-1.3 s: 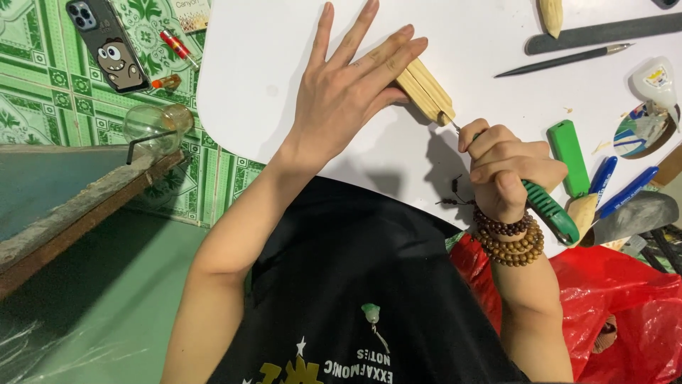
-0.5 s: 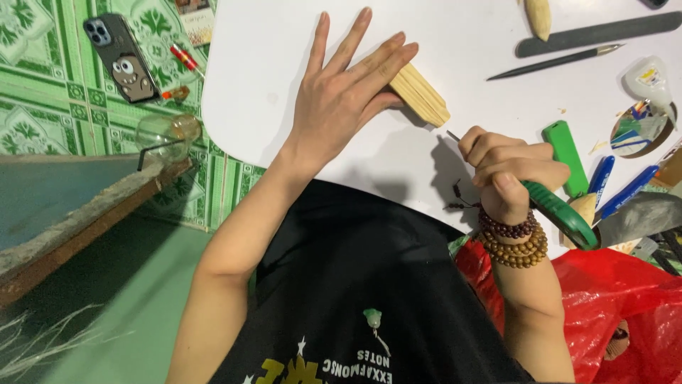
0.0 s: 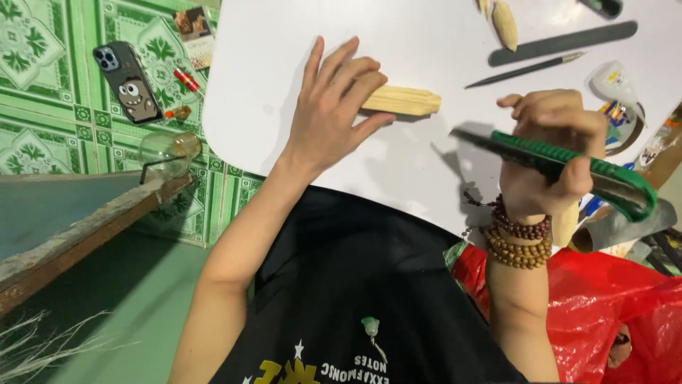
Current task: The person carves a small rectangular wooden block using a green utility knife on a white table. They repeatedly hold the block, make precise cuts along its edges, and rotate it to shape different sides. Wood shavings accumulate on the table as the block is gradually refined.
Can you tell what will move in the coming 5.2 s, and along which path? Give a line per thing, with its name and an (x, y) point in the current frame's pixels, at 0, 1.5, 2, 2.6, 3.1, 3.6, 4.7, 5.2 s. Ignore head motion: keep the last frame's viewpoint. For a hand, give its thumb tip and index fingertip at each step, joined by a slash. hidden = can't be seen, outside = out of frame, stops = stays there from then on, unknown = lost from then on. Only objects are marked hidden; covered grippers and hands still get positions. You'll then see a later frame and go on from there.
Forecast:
rectangular wooden block: (399, 101) (397, 101) (397, 101) (397, 101) (397, 101) (397, 101) (429, 111) (435, 109)
green utility knife: (559, 167) (503, 206) (478, 193) (466, 180) (471, 186) (458, 179) (493, 172) (488, 166)
left hand: (397, 112)/(381, 79) (451, 192)/(451, 200) (435, 230)/(439, 216) (419, 265)/(423, 250) (425, 268)/(421, 263) (393, 141)/(397, 107) (443, 162)/(446, 82) (442, 159)/(451, 78)
right hand: (582, 157)/(546, 126) (470, 254)/(513, 167) (482, 203)/(481, 159) (466, 196)/(456, 164) (468, 207)/(459, 169) (456, 197)/(461, 144) (479, 180)/(504, 146) (473, 176)/(497, 139)

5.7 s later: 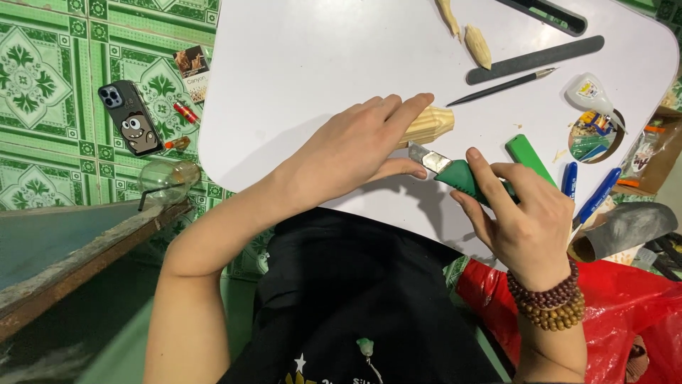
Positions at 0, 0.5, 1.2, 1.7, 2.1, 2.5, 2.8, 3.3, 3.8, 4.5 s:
rectangular wooden block: (418, 127) (422, 118) (418, 131) (413, 136) (405, 161) (390, 166) (396, 171) (400, 157) (405, 156) (408, 157)
green utility knife: (467, 178) (462, 176) (465, 180) (478, 183) (487, 197) (515, 205) (503, 209) (462, 202) (439, 203) (432, 202)
left hand: (427, 178)/(428, 97) (426, 167)/(423, 102) (433, 173)/(419, 110) (437, 186)/(405, 121) (411, 202)/(400, 150) (400, 185)/(409, 142) (407, 196)/(420, 163) (399, 179)/(422, 140) (406, 173)/(417, 136) (404, 171)/(414, 134)
right hand: (453, 186)/(473, 152) (443, 183)/(477, 153) (448, 185)/(476, 158) (460, 185)/(488, 159) (475, 206)/(493, 177) (509, 220)/(510, 184) (511, 222)/(489, 190) (456, 211)/(468, 169) (443, 222)/(457, 183) (432, 216)/(451, 178)

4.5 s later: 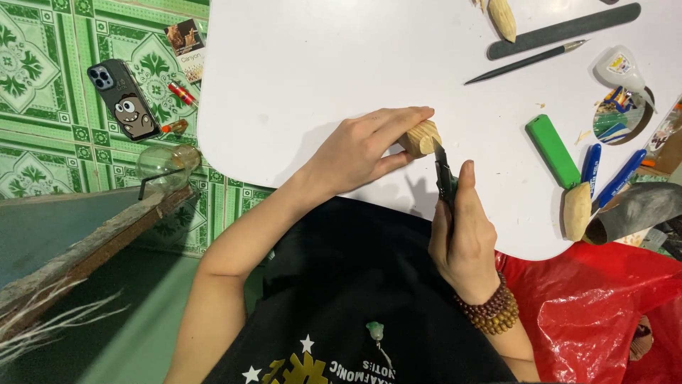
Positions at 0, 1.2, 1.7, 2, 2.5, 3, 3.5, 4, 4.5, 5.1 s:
green utility knife: (447, 187) (442, 190) (439, 181) (442, 190) (448, 216) (450, 212) (448, 197) (447, 201) (457, 204) (445, 189)
right hand: (446, 201)/(469, 161) (443, 218)/(460, 178) (446, 207)/(456, 160) (442, 215)/(460, 177) (435, 237)/(473, 194) (441, 237)/(470, 210) (440, 223)/(467, 195) (434, 219)/(465, 187) (438, 224)/(479, 199) (431, 210)/(465, 185)

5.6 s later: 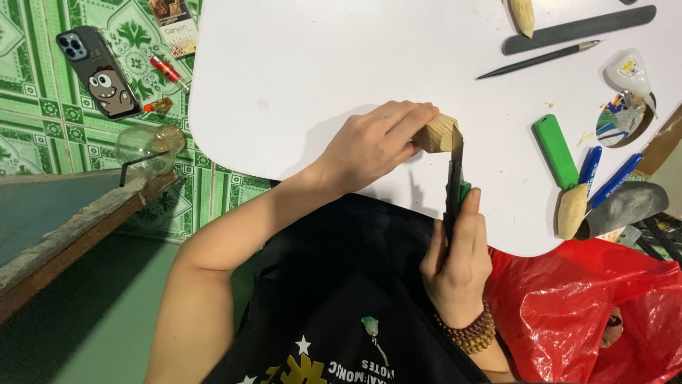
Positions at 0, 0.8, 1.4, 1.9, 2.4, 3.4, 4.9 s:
rectangular wooden block: (436, 133) (433, 130) (433, 132) (429, 129) (430, 151) (419, 155) (400, 144)
green utility knife: (455, 195) (454, 188) (444, 197) (455, 197) (452, 219) (447, 212) (418, 194)
left hand: (420, 133)/(431, 113) (423, 137)/(432, 114) (410, 134)/(431, 114) (427, 146)/(433, 116) (432, 165)/(447, 133) (457, 215)/(422, 141) (425, 176)/(396, 132)
right hand: (444, 220)/(476, 196) (440, 219)/(473, 190) (426, 228)/(458, 198) (442, 227)/(467, 186) (434, 226)/(459, 191) (435, 212)/(447, 219) (414, 199)/(433, 209)

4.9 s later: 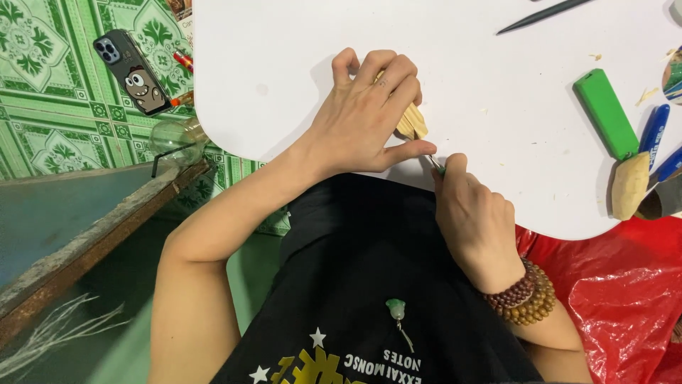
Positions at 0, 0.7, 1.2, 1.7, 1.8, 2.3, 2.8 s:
left hand: (433, 150)/(405, 102) (440, 159)/(402, 102) (443, 162)/(401, 102) (441, 180)/(400, 103) (440, 180)/(400, 103) (440, 180)/(398, 103) (442, 175)/(399, 103)
right hand: (434, 175)/(456, 186) (434, 177)/(451, 182) (441, 180)/(452, 183) (434, 180)/(447, 181) (433, 178)/(445, 178) (432, 173)/(441, 174) (435, 172)/(454, 182)

